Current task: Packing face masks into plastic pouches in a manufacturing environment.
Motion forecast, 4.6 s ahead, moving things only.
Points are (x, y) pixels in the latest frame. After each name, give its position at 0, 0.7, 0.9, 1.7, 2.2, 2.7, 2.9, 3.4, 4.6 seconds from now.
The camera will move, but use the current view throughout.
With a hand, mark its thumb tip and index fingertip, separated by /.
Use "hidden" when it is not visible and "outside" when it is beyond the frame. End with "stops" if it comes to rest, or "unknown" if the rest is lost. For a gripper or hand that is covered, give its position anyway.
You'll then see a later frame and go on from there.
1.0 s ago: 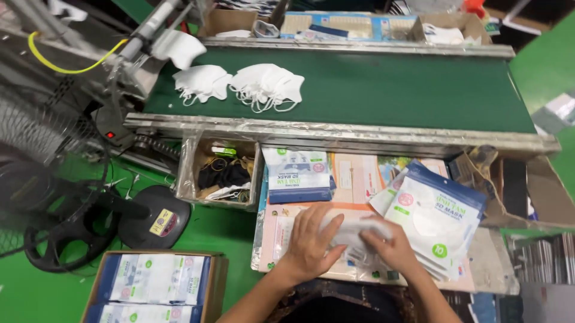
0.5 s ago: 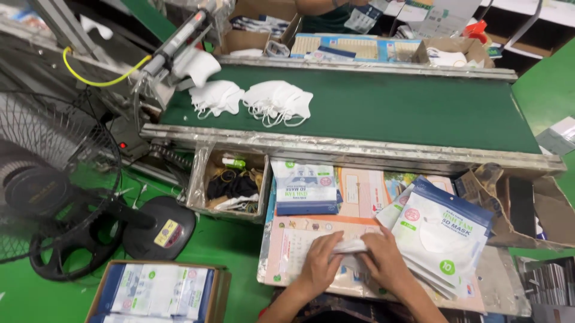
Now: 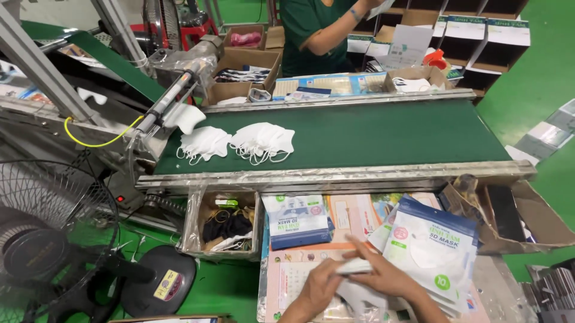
stack of white face masks: (358, 276) (378, 261) (356, 267) (384, 293) (357, 269) hidden hidden hidden hidden
white and blue plastic mask pouch: (297, 220) (295, 218) (303, 219) (363, 233) (351, 244) (359, 246) (365, 276) (356, 306) (402, 255)
stack of filled mask pouches: (429, 253) (429, 253) (429, 253) (429, 253) (429, 253) (429, 253) (429, 253) (429, 253) (405, 231)
left hand: (336, 273)/(339, 261) (301, 248)/(299, 241) (314, 239)/(313, 238) (345, 273)/(339, 266) (362, 278)/(349, 257) (379, 302)/(381, 289) (374, 303)/(356, 271) (329, 306)/(330, 299) (384, 270)/(362, 221)
right hand: (352, 276)/(346, 239) (386, 251)/(381, 241) (368, 251)/(363, 239) (383, 257)/(386, 239) (372, 278)/(368, 270) (372, 279)/(367, 261) (382, 290)/(371, 280) (382, 305)/(382, 302) (426, 288)/(462, 256)

